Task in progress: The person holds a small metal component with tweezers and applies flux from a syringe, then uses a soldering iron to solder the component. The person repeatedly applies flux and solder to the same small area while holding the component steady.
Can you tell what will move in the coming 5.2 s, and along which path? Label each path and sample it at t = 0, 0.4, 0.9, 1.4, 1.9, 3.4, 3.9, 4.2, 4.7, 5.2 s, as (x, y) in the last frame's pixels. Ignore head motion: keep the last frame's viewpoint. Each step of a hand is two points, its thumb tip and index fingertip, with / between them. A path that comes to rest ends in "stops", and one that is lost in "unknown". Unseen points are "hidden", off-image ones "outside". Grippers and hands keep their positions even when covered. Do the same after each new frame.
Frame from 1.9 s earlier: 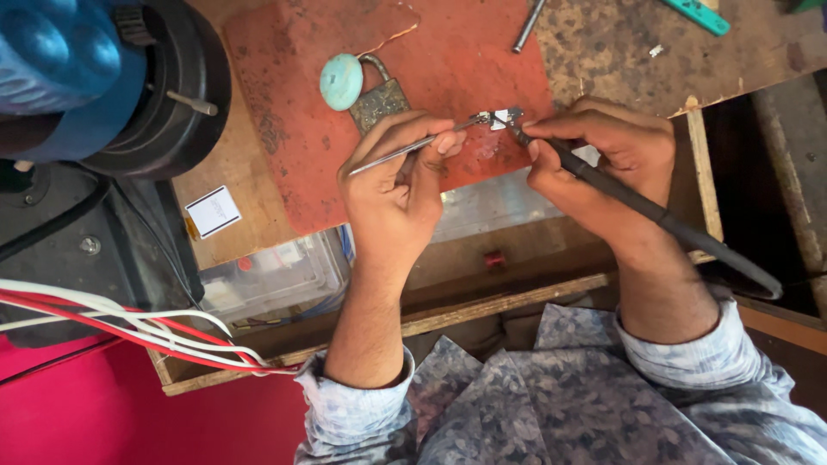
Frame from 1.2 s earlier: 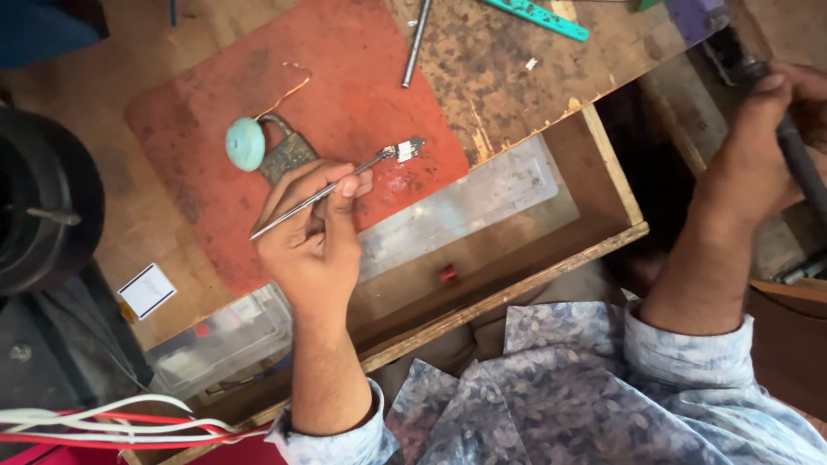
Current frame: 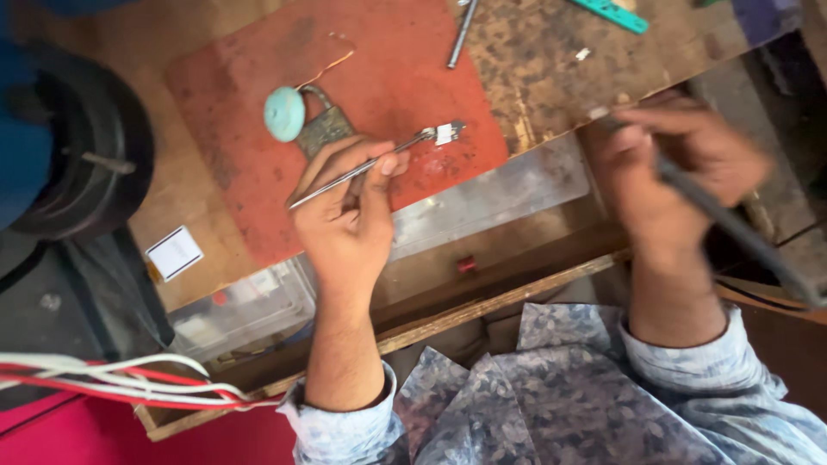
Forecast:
black soldering iron: (698, 198) (568, 197) (561, 198) (560, 200) (558, 208) (585, 190) outside outside outside outside
right hand: (634, 121)/(642, 113) (482, 157)/(483, 142) (475, 161)/(478, 146) (475, 162)/(478, 147) (471, 168)/(469, 149) (506, 147)/(511, 130) outside outside outside outside

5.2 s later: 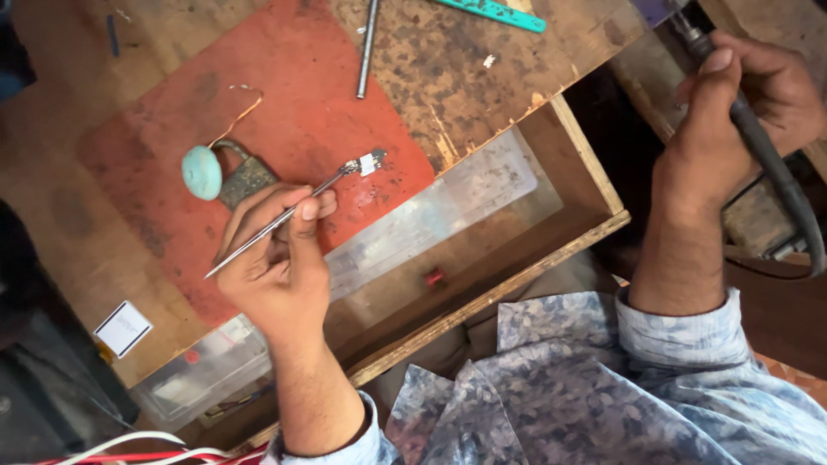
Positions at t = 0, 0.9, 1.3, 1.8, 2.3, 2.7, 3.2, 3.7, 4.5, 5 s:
black soldering iron: (747, 127) (474, 230) (471, 231) (467, 233) (466, 237) (466, 234) (468, 230) (466, 231) (463, 232) (471, 230)
right hand: (720, 45)/(713, 52) (400, 196)/(399, 184) (394, 196)/(395, 183) (391, 201)/(394, 188) (392, 206)/(392, 189) (392, 201)/(395, 189) stops

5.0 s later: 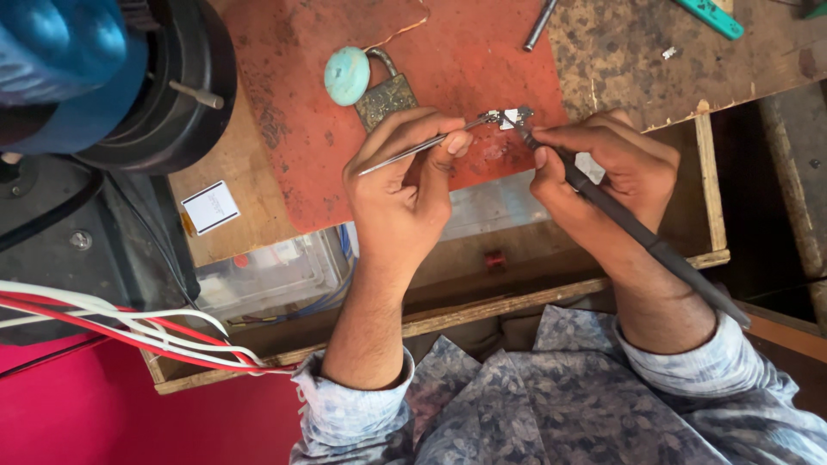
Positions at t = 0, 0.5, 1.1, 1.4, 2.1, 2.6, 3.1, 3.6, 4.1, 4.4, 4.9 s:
black soldering iron: (615, 212) (618, 215) (616, 212) (624, 211) (621, 207) (664, 184) (697, 163) (692, 164) (683, 169) (671, 176) (662, 176)
right hand: (537, 153)/(547, 139) (539, 156)/(547, 145) (536, 156)/(545, 143) (544, 149)/(555, 139) (538, 148)/(549, 138) (625, 120)/(623, 111) (687, 116)/(670, 110) (681, 118)/(668, 110) (665, 122)/(656, 116) (649, 125)/(643, 120) (627, 108)/(628, 95)

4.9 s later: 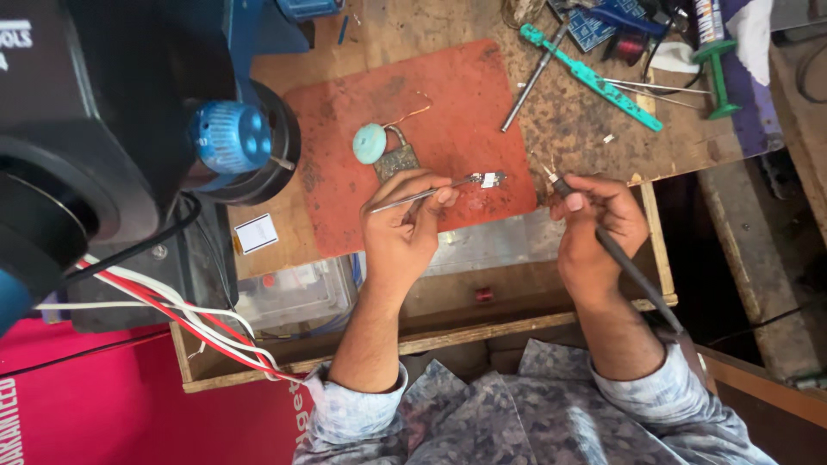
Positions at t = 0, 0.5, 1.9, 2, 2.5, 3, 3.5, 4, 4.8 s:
black soldering iron: (597, 232) (578, 230) (653, 160) (669, 124) (699, 79) (691, 92) (684, 91) (686, 90) (638, 254)
flux paste syringe with green plunger: (711, 41) (711, 41) (711, 41) (711, 41) (711, 32) (711, 21) (700, 26) (651, 98) (565, 225)
right hand: (571, 184)/(572, 175) (542, 178)/(550, 167) (623, 119)/(620, 104) (633, 101)/(635, 85) (706, 67)/(701, 35) (684, 85)/(684, 62) (702, 91)/(698, 61) (710, 91)/(702, 55) (578, 251)/(593, 213)

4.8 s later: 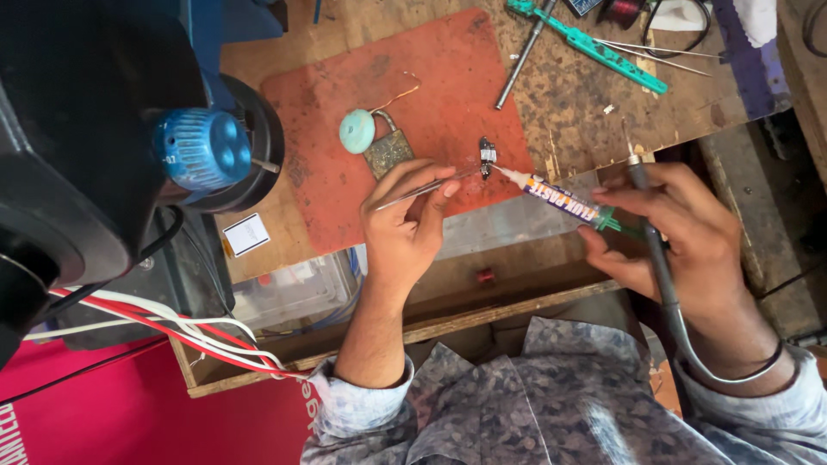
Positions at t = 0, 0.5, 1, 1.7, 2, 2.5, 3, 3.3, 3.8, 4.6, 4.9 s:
black soldering iron: (653, 232) (656, 234) (652, 234) (652, 232) (652, 234) (656, 235) (764, 103) (715, 113) (617, 227) (603, 227) (601, 228)
flux paste syringe with green plunger: (574, 207) (579, 207) (576, 208) (578, 205) (578, 207) (581, 206) (740, 38) (706, 32) stops
right hand: (588, 233)/(603, 193) (596, 230)/(612, 198) (593, 231)/(608, 198) (593, 228)/(612, 197) (594, 229)/(612, 199) (595, 233)/(615, 196) (720, 94)/(748, 60) (679, 101)/(683, 77) (545, 196)/(551, 179) (536, 195)/(541, 182) (534, 198)/(539, 182)

